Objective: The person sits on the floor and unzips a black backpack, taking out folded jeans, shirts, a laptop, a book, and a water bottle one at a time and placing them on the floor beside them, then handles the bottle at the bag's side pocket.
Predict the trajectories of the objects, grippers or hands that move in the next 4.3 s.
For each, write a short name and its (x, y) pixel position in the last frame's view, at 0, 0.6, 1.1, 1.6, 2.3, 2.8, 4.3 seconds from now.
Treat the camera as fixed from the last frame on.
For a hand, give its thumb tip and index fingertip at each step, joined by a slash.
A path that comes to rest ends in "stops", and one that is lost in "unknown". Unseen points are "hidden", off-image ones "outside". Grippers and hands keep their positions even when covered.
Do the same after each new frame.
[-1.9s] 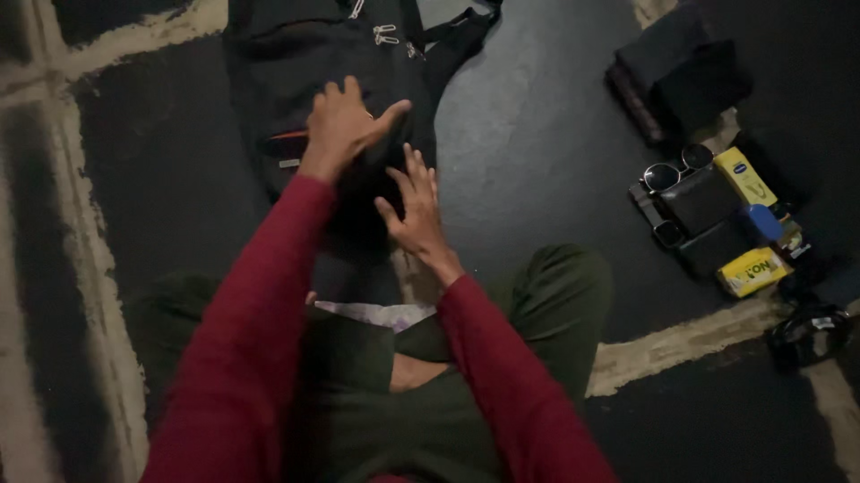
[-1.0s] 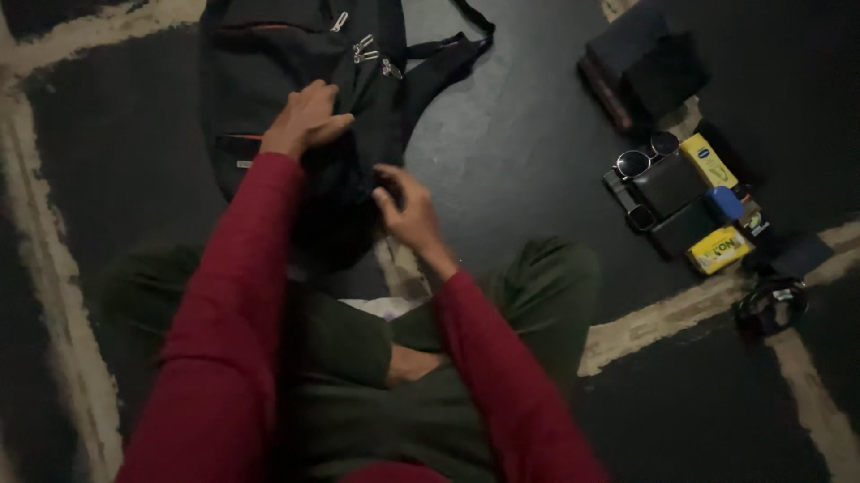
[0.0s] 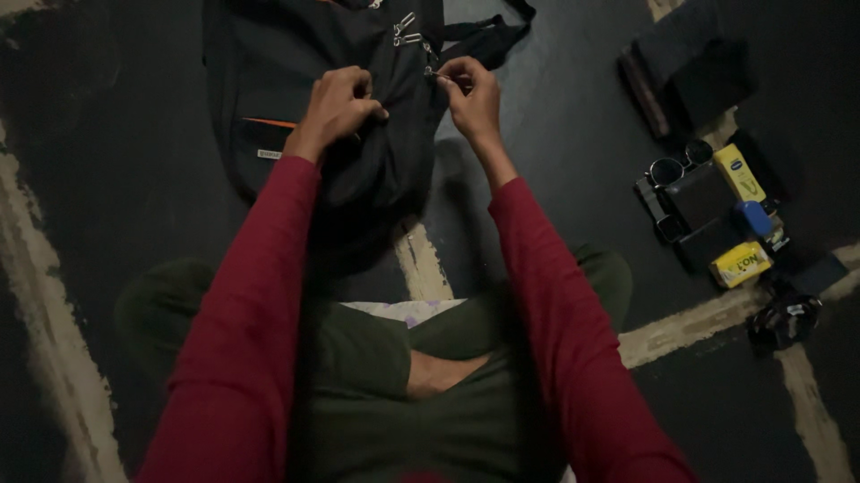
black backpack: (322, 94) (324, 98) (322, 95) (315, 101) (336, 91) (339, 91) (343, 110)
left hand: (380, 112)/(361, 100) (385, 113)/(366, 105) (383, 116)/(359, 107) (353, 214)/(335, 137) (392, 162)/(370, 130) (411, 166)/(378, 105) (408, 152)/(378, 112)
right hand: (441, 77)/(443, 73) (438, 127)/(435, 122) (430, 175)/(431, 169) (403, 202)/(433, 164) (454, 169)/(465, 132) (459, 119)/(461, 104) (426, 208)/(440, 187)

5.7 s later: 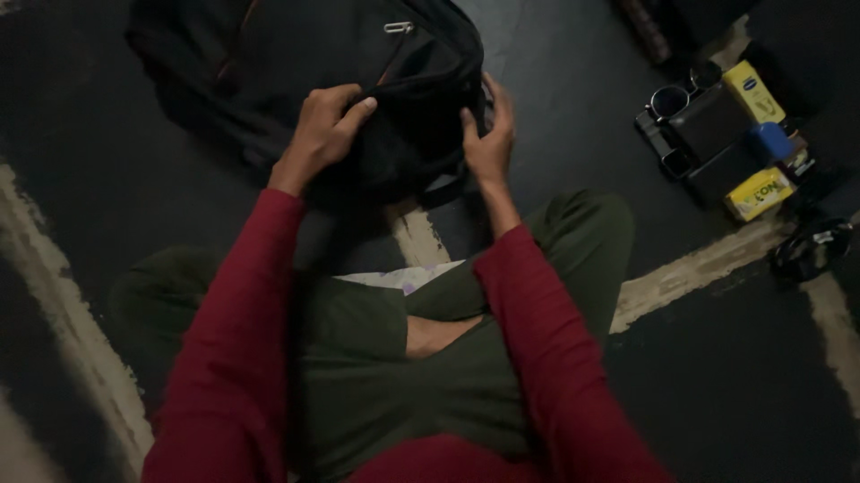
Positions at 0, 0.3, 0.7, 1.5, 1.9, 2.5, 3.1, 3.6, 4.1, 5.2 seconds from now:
black backpack: (322, 67) (326, 69) (329, 73) (324, 81) (320, 80) (315, 75) (305, 60) (312, 64) (318, 66) (302, 67)
left hand: (371, 101)/(356, 107) (411, 120)/(380, 95) (432, 98)/(422, 86) (426, 95)/(406, 101) (430, 106)/(399, 105) (430, 111)/(412, 84) (327, 156)/(340, 100) (386, 92)/(374, 63) (389, 93)/(373, 66) (350, 117)/(332, 74)
right hand: (467, 110)/(485, 78) (474, 109)/(475, 102) (494, 111)/(493, 106) (465, 137)/(459, 131) (452, 144)/(445, 137) (436, 172)/(437, 167) (420, 176)/(450, 131) (460, 104)/(467, 89) (469, 97)/(475, 92) (448, 123)/(451, 121)

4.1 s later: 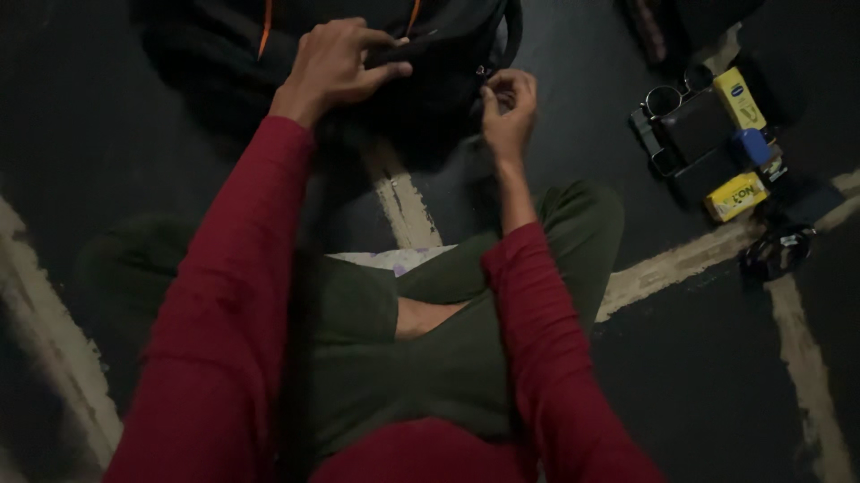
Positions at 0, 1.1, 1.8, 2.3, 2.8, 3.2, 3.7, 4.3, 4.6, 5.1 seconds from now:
black backpack: (329, 38) (314, 38) (321, 49) (332, 60) (307, 66) (312, 66) (316, 66) (321, 60) (323, 65) (334, 68)
left hand: (406, 77)/(390, 44) (364, 99)/(349, 50) (394, 107)/(380, 111) (470, 12)/(444, 16) outside outside outside outside (471, 5)/outside (427, 31)/(409, 35)
right hand: (487, 88)/(494, 83) (466, 115)/(469, 113) (463, 100)/(490, 66) (475, 76)/(500, 53) (437, 75)/(446, 49) (485, 18)/outside outside (479, 68)/(466, 50) (468, 68)/(467, 55) (476, 55)/(473, 51)

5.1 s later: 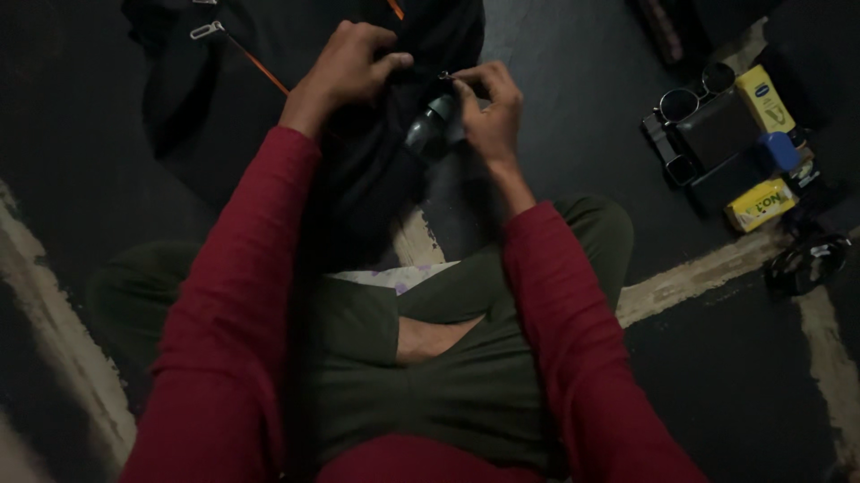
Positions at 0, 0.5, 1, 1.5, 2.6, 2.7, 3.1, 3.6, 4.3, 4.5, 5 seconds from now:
black backpack: (312, 101) (310, 99) (303, 87) (314, 66) (319, 34) (318, 39) (311, 39) (324, 38) (289, 26) (287, 36) (312, 30)
left hand: (406, 59)/(389, 63) (398, 46)/(382, 69) (383, 32)/(370, 53) (389, 204)/(331, 110) (347, 166)/(353, 92) (359, 166)/(364, 93) (316, 97)/(321, 65) outside outside (307, 1)/outside (313, 19)/outside
right hand: (458, 81)/(454, 77) (436, 99)/(426, 94) (420, 130)/(410, 124) (474, 90)/(471, 44) (402, 186)/(397, 174) (422, 175)/(422, 165) (420, 180)/(432, 171) (421, 170)/(429, 160) (285, 10)/outside (296, 3)/outside (450, 97)/(456, 99)

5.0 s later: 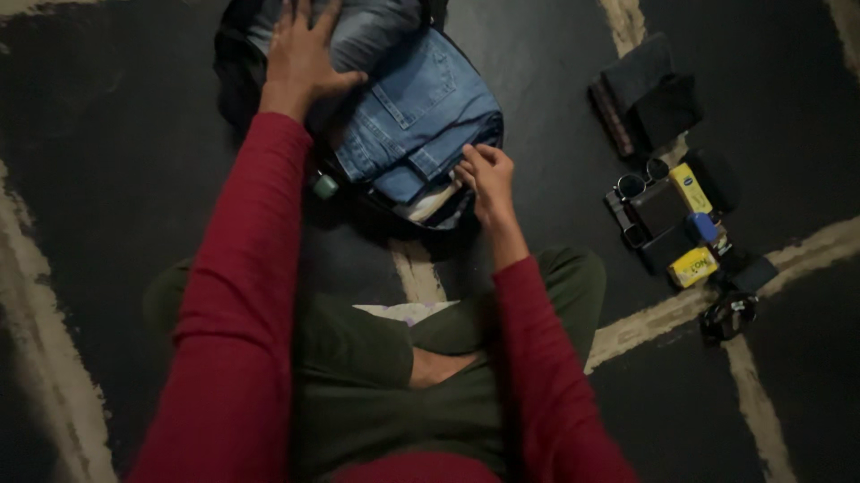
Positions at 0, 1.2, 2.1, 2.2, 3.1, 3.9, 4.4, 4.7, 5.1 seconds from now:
black backpack: (360, 87) (360, 90) (360, 82) (358, 85) (349, 80) (355, 95) (374, 68) (343, 58) (276, 22)
folded blue jeans: (417, 114) (428, 108) (415, 105) (419, 105) (420, 110) (477, 163) (516, 163) (478, 161) (393, 162)
left hand: (361, 79)/outside (366, 77)/outside (367, 80)/outside (368, 79)/outside (359, 86)/outside (386, 89)/(397, 60) (461, 192)/(445, 140) (402, 177)/(400, 128) (341, 154)/(305, 140)
right hand: (471, 148)/(474, 150) (414, 105)/(446, 116) (438, 90)/(454, 103) (429, 96)/(462, 108) (419, 110)/(451, 111) (515, 191)/(506, 175) (520, 175)/(514, 169) (471, 176)/(463, 176) (395, 183)/(397, 170)

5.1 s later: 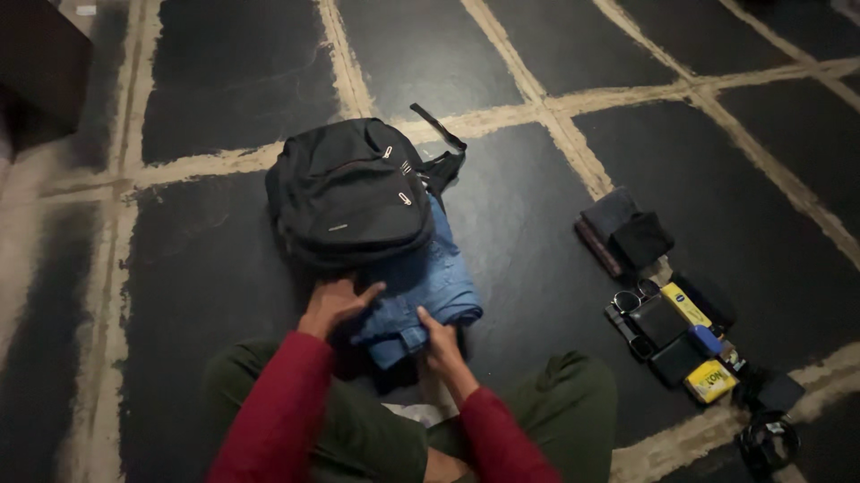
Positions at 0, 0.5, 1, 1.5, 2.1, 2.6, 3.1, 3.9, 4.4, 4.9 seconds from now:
black backpack: (349, 201) (342, 203) (349, 211) (349, 211) (349, 211) (349, 211) (331, 195) (318, 205) stops
folded blue jeans: (419, 288) (504, 292) (521, 273) (502, 280) (493, 283) (483, 281) (485, 284) (466, 285) stops
left hand: (381, 286)/(355, 279) (409, 305)/(395, 276) (408, 321)/(404, 282) (462, 329)/(455, 288) (451, 309)/(431, 281) (449, 297)/(438, 267) (431, 269)/(407, 245) (426, 292)/(397, 286) (479, 282)/(463, 277) (444, 297)/(434, 300)
right hand: (422, 310)/(424, 302) (521, 302)/(524, 292) (534, 292)/(535, 290) (499, 317)/(498, 316) (493, 311)/(512, 295) (460, 331)/(482, 292) (460, 330)/(483, 294) (449, 332)/(465, 294) (456, 321)/(478, 292) (476, 302)/(480, 292)

